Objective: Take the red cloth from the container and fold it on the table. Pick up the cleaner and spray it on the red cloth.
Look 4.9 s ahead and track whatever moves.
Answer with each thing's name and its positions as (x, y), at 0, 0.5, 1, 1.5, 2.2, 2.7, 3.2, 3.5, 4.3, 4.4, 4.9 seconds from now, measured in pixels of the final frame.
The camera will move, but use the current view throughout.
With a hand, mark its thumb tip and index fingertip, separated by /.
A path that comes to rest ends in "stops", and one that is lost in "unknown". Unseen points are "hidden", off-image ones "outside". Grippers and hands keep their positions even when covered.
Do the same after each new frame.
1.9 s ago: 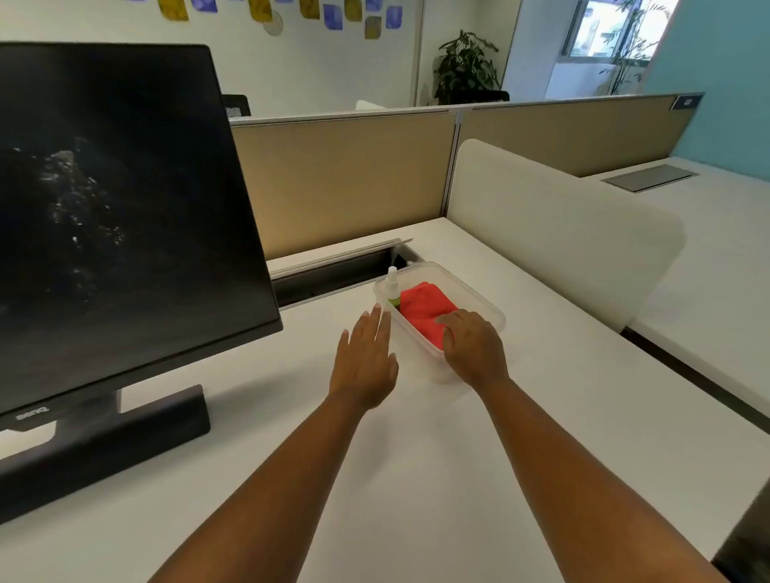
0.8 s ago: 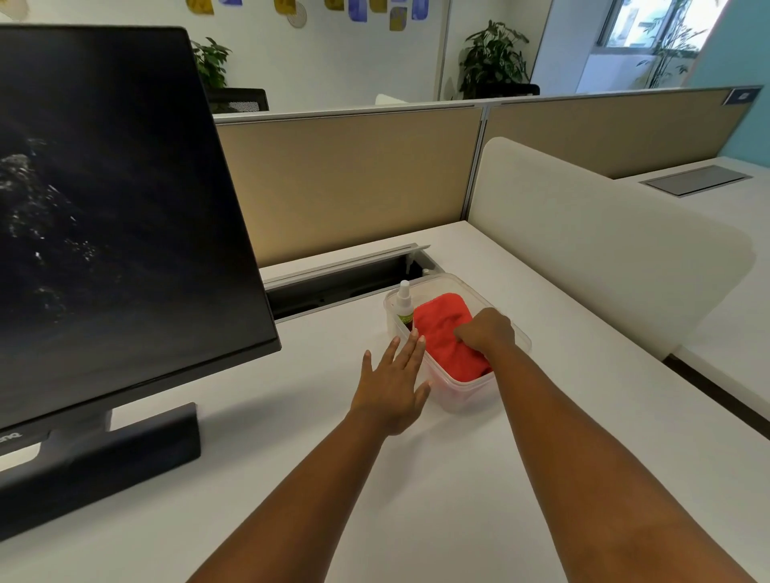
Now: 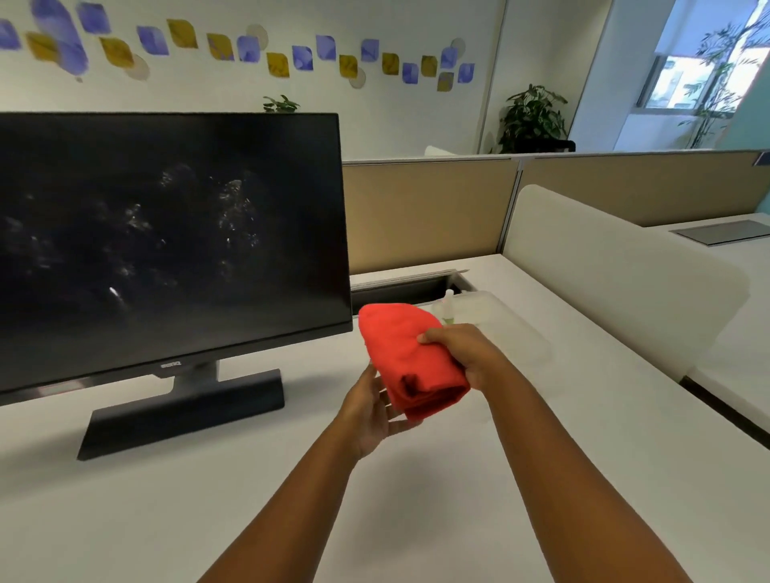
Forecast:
red cloth: (409, 358) (286, 464) (236, 490) (236, 500) stops
small white spray bottle with green label: (448, 310) (448, 310) (448, 310) (448, 310) (448, 310) (448, 310) (445, 314) (452, 298) (361, 343) (345, 355) (264, 392)
left hand: (373, 362)/(399, 371) (255, 431)/(275, 434) (178, 512)/(168, 487) (218, 527)/(213, 461) (300, 439)/(287, 398) (358, 402)/(348, 368) (360, 405)/(347, 375) (360, 404)/(350, 369) (368, 376)/(344, 336) (356, 385)/(331, 347) (270, 416)/(267, 391)
right hand: (409, 342)/(420, 340) (263, 419)/(281, 418) (290, 465)/(289, 463) (248, 506)/(261, 448) (372, 378)/(370, 366) (453, 313)/(456, 307) (442, 299)/(447, 302) (453, 283)/(460, 278) (360, 320)/(368, 306) (339, 332)/(348, 318) (245, 384)/(254, 351)

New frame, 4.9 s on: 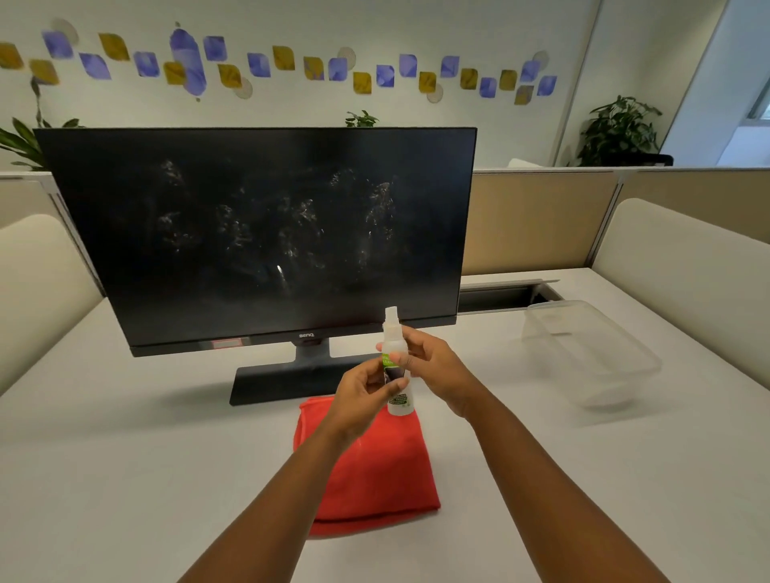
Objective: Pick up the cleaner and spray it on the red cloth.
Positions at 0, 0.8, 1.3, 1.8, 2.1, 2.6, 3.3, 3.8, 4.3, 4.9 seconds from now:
small white spray bottle with green label: (396, 363) (386, 399) (393, 413) (389, 422) (383, 410) (363, 423) (371, 409) (373, 404) (411, 432) (365, 453)
left hand: (406, 382)/(405, 361) (315, 460)/(305, 411) (312, 453)/(306, 414) (312, 453)/(309, 415) (312, 454)/(305, 413) (313, 452)/(307, 413) (312, 455)/(305, 414) (312, 454)/(305, 414) (316, 463)/(307, 416) (319, 484)/(307, 424)
right hand: (387, 353)/(389, 327) (371, 373)/(365, 350) (372, 395)/(377, 370) (376, 393)/(366, 369) (370, 406)/(362, 374) (356, 421)/(347, 392) (376, 414)/(357, 376) (380, 405)/(366, 379) (393, 423)/(392, 382) (373, 457)/(352, 417)

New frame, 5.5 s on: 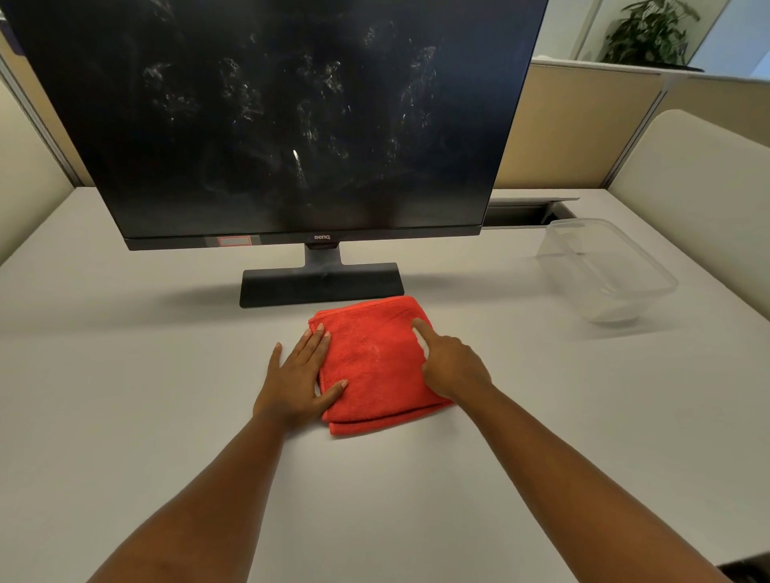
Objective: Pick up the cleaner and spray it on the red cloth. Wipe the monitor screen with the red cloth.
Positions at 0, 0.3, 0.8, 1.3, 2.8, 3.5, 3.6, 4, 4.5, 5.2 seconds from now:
red cloth: (377, 365) (377, 365) (377, 365) (377, 365) (377, 365) (377, 365) (377, 365) (370, 364) (358, 315) (405, 206)
small white spray bottle with green label: (426, 349) (446, 367) (423, 360) (424, 338) (465, 291) stops
left hand: (346, 381)/(326, 327) (346, 382)/(326, 328) (346, 382)/(325, 328) (347, 381)/(320, 326) (347, 377)/(319, 326) (346, 376)/(319, 325) (347, 377)/(318, 324) (344, 377)/(315, 323) (319, 290)/(343, 317) (230, 149)/(195, 92)
right hand: (433, 358)/(415, 316) (440, 370)/(427, 332) (425, 368)/(412, 330) (424, 348)/(414, 309) (458, 297)/(471, 271) (444, 320)/(475, 315) (424, 332)/(451, 329) (387, 340)/(397, 342) (376, 287)/(371, 288) (393, 192)/(377, 182)

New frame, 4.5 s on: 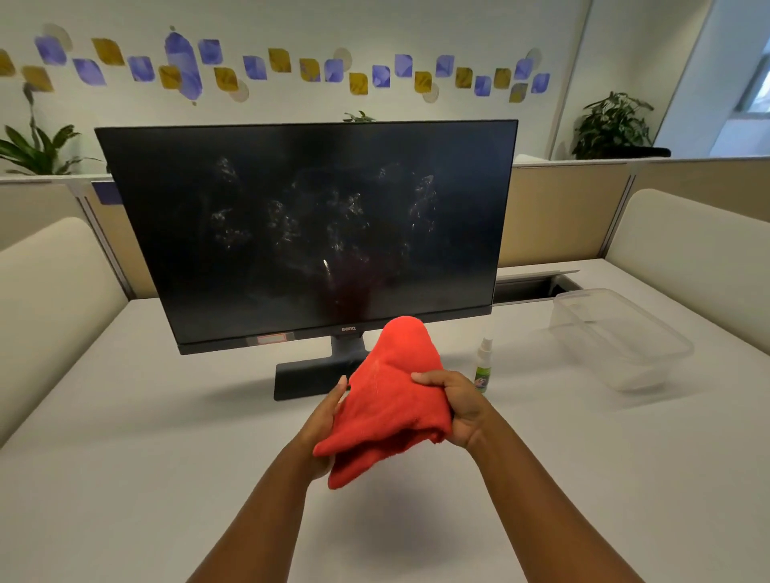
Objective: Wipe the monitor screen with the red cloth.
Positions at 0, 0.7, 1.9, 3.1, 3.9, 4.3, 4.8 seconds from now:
red cloth: (387, 402) (423, 300) (258, 173) (238, 313) (302, 182) (392, 180) (434, 174)
left hand: (351, 380)/(373, 404) (276, 267)/(250, 229) (124, 154)/(105, 118) (76, 131)/(106, 120) (94, 133)/(106, 112) (159, 147)/(136, 99) (195, 144)/(190, 111)
right hand: (403, 374)/(398, 374) (413, 292)/(397, 284) (183, 172)/(196, 120) (181, 337)/(167, 299) (249, 177)/(258, 127) (332, 161)/(357, 124) (386, 160)/(410, 119)

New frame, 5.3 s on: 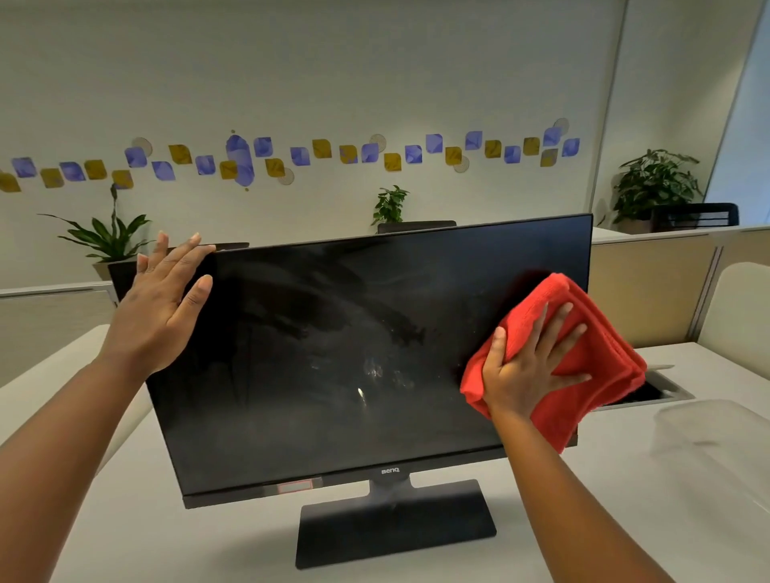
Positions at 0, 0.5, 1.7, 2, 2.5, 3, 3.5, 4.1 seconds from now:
red cloth: (553, 361) (389, 341) (416, 424) (377, 363) (265, 457) (347, 471) (357, 419) (419, 347)
left hand: (206, 274)/(209, 237) (204, 274)/(208, 239) (213, 277)/(210, 236) (211, 278)/(209, 237) (211, 283)/(204, 238) (217, 285)/(204, 236) (220, 285)/(204, 236) (235, 271)/(218, 230)
right hand: (499, 317)/(544, 297) (314, 347)/(332, 290) (362, 439)/(349, 392) (308, 372)/(315, 318) (222, 503)/(190, 462) (304, 517)/(279, 464) (308, 430)/(292, 383) (365, 337)/(379, 290)

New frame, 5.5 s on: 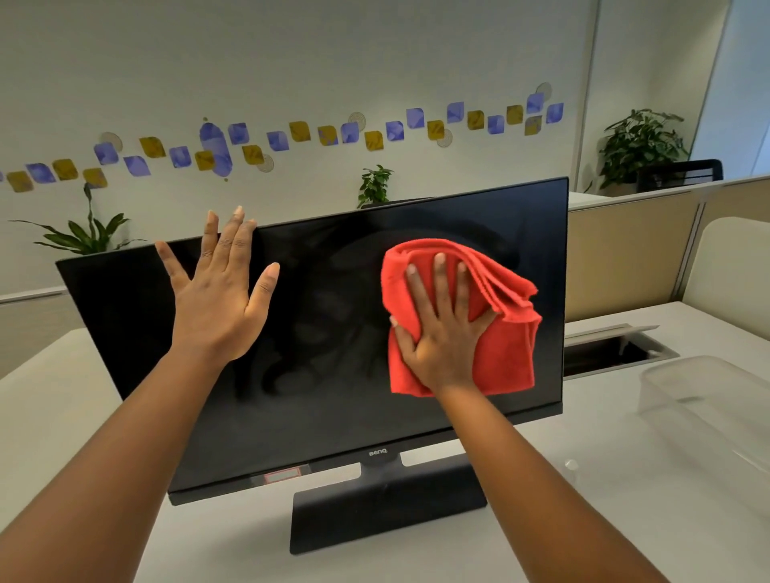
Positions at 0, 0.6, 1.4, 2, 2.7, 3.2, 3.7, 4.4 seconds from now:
red cloth: (460, 317) (453, 321) (543, 353) (530, 327) (462, 372) (387, 329) (410, 342) (429, 406)
left hand: (272, 262)/(246, 210) (273, 263)/(247, 210) (267, 265)/(250, 211) (271, 266)/(251, 211) (264, 263)/(249, 207) (262, 253)/(247, 208) (265, 255)/(249, 208) (232, 256)/(215, 202)
right hand: (395, 316)/(416, 264) (391, 320)/(397, 266) (506, 309)/(549, 299) (496, 280)/(543, 269) (412, 357)/(430, 312) (313, 326)/(347, 273) (364, 331)/(385, 286) (403, 378)/(426, 347)

